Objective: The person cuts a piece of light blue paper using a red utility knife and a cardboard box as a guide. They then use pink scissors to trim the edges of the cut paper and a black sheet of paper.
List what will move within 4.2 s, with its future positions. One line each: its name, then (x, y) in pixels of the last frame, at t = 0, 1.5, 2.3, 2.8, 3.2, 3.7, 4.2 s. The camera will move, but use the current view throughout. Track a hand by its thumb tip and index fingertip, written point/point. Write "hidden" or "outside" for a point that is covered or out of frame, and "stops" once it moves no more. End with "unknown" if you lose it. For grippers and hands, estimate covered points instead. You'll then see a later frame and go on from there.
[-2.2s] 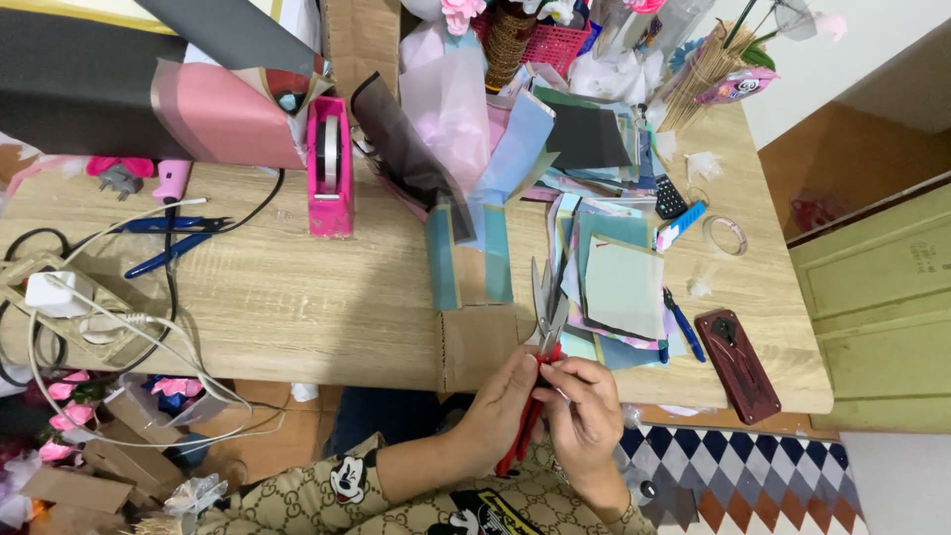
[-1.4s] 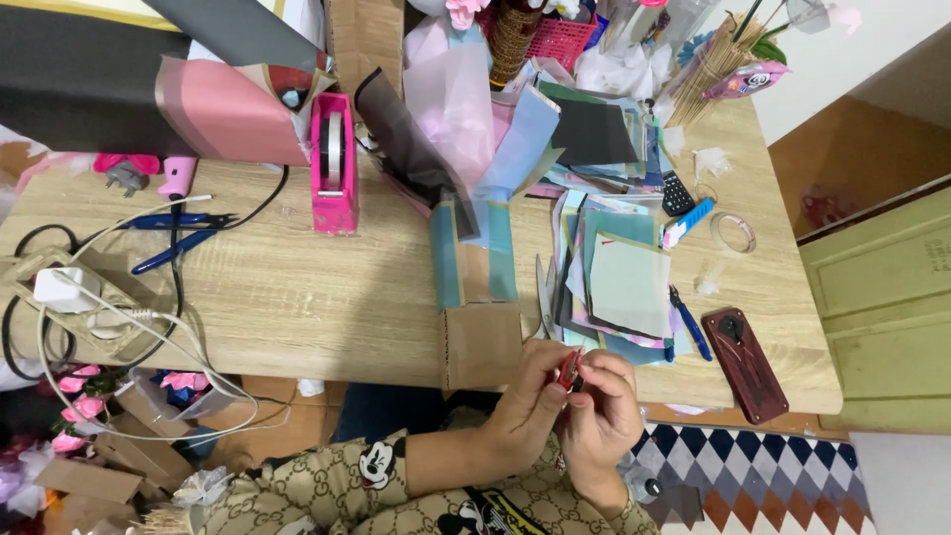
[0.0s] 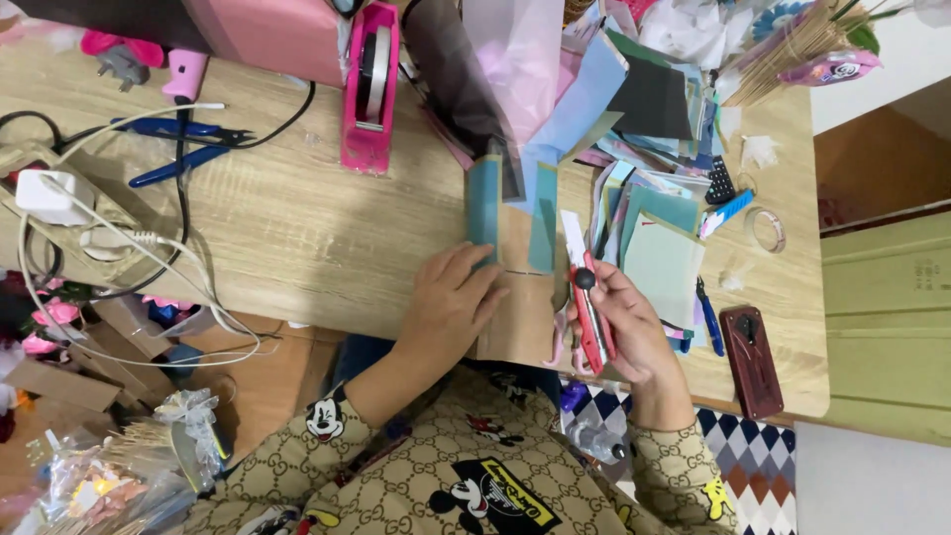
red utility knife: (585, 297) (564, 250) (562, 236) (563, 236) (563, 230) stops
cardboard box with bouquet wrapping papers: (514, 238) (513, 226) (515, 216) (515, 217) (515, 218) (515, 220) (517, 226)
teal paper sheet with gold edge: (544, 217) (541, 201) stops
left hand: (509, 285)/(500, 268) (502, 270)/(497, 265) (502, 269)/(497, 264) (503, 269)/(497, 266) (504, 270)/(498, 267) (504, 269)/(497, 267) (519, 271)/(499, 232)
right hand: (593, 300)/(582, 273) (558, 263)/(544, 250) (553, 249)/(540, 235) (559, 250)/(546, 236) (555, 243)/(543, 229) (557, 234)/(541, 218) (561, 243)/(547, 227)

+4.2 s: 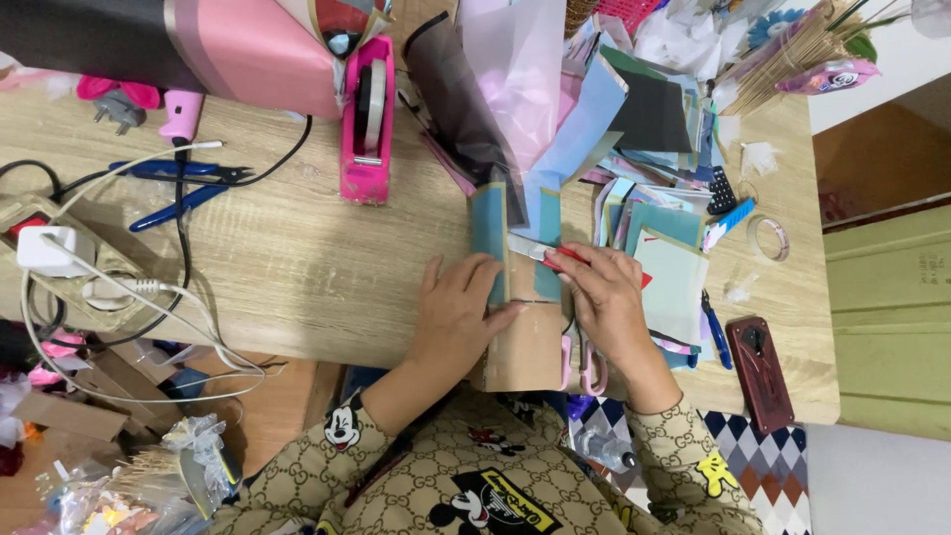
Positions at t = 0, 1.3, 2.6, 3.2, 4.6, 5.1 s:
red utility knife: (568, 257) (567, 237) (564, 295) stops
cardboard box with bouquet wrapping papers: (520, 260) (518, 253) (513, 258) (511, 262) (510, 236) (505, 228)
teal paper sheet with gold edge: (548, 230) (547, 251) (546, 251) (540, 214) (483, 257) (481, 258)
left hand: (523, 304)/(501, 265) (490, 280)/(488, 287) (497, 297)/(488, 282) (496, 300)/(497, 292) (502, 208)/(499, 182) (495, 195)/(489, 190)
right hand: (565, 274)/(550, 258) (563, 247)/(545, 231) (570, 267)/(578, 240) (513, 243)/(512, 229) (492, 238)/(497, 235) (485, 249)/(485, 246)

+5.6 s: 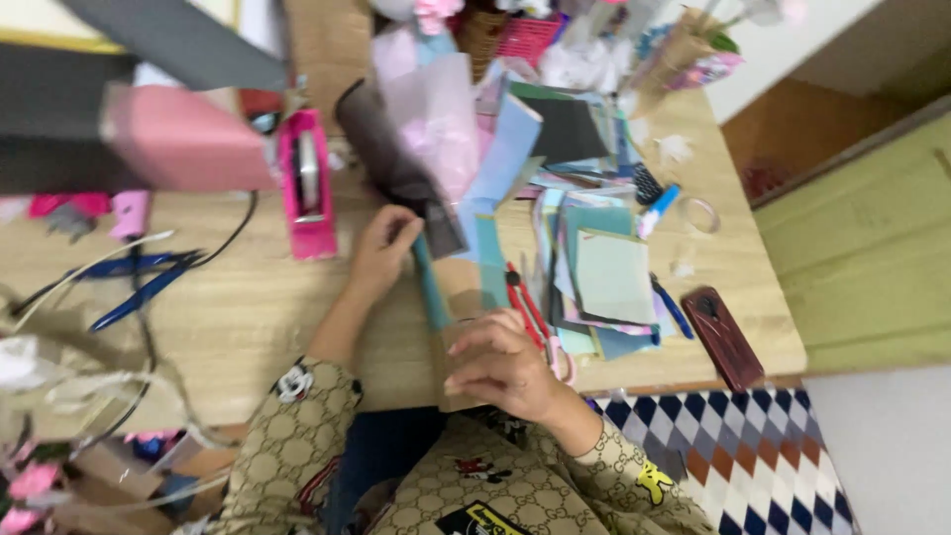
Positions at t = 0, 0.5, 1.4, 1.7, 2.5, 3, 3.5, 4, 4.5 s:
teal paper sheet with gold edge: (490, 263) (490, 263) (490, 263) (490, 263) (490, 263) (490, 263) (490, 263) (500, 272) (511, 284)
left hand: (417, 220)/(415, 217) (427, 234)/(412, 223) (417, 233)/(409, 228) (415, 232)/(408, 229) (411, 234)/(406, 230) (411, 233)/(405, 232) (466, 298)/(434, 289) (454, 317)/(453, 300) (454, 331)/(451, 302)
right hand: (453, 389)/(452, 381) (703, 272)/(703, 263) (697, 264)/(698, 267) (694, 268)/(707, 263) (682, 262)/(687, 256) (679, 263)/(732, 245) (493, 337)/(502, 293) (551, 309)/(521, 283) (557, 307)/(488, 310)

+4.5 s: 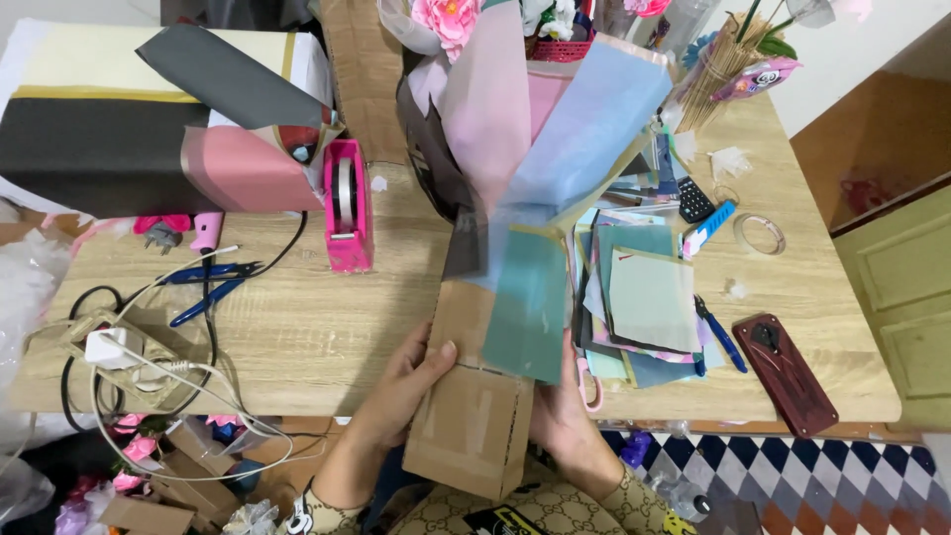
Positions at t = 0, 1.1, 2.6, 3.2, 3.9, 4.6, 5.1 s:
cardboard box with bouquet wrapping papers: (475, 300) (496, 400) stops
teal paper sheet with gold edge: (528, 303) (426, 278) (413, 304) (401, 295) (407, 294) (485, 298) (452, 306)
left hand: (450, 346)/(459, 319) (473, 329)/(465, 303) (402, 311)/(409, 307) (369, 315)/(386, 300) (387, 330)/(401, 304) (528, 346)/(517, 330) (476, 370)/(434, 395)
right hand: (564, 328)/(500, 329) (497, 344)/(485, 300) (497, 315)/(492, 282) (497, 315)/(492, 282) (493, 335)/(492, 330) (545, 347)/(548, 342) (697, 299)/(699, 296)

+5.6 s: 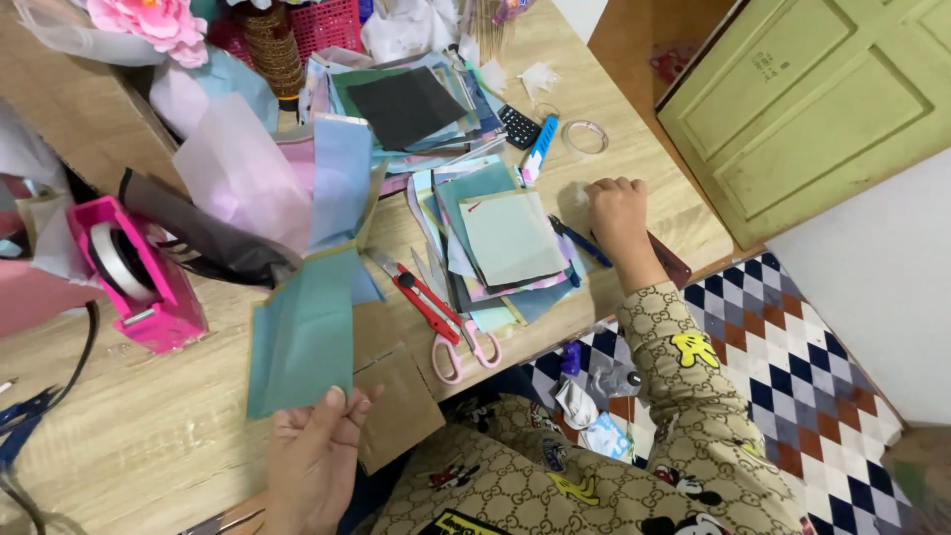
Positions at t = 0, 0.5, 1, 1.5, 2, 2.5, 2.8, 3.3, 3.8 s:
teal paper sheet with gold edge: (308, 333) (294, 342) (300, 341) (386, 347) (425, 350) (299, 377) (272, 358) (367, 307) (485, 230)
stack of pastel paper sheets: (499, 238) (499, 238) (499, 238) (499, 238) (499, 238) (499, 238) (497, 243) (532, 210) (572, 191)
left hand: (335, 392)/(332, 430) (335, 392)/(339, 436) (356, 384)/(337, 440) (458, 427)/(462, 411) (377, 374)/(379, 346) (268, 393)/(267, 370) (265, 399)/(256, 370) (344, 348)/(329, 315) (458, 253)/(436, 224)
right hand: (612, 213)/(598, 209) (593, 199)/(581, 188) (575, 223)/(581, 185) (462, 321)/(449, 312) (496, 273)/(488, 254) (480, 318)/(489, 259) (498, 306)/(493, 257) (553, 253)/(551, 243) (593, 241)/(590, 224)

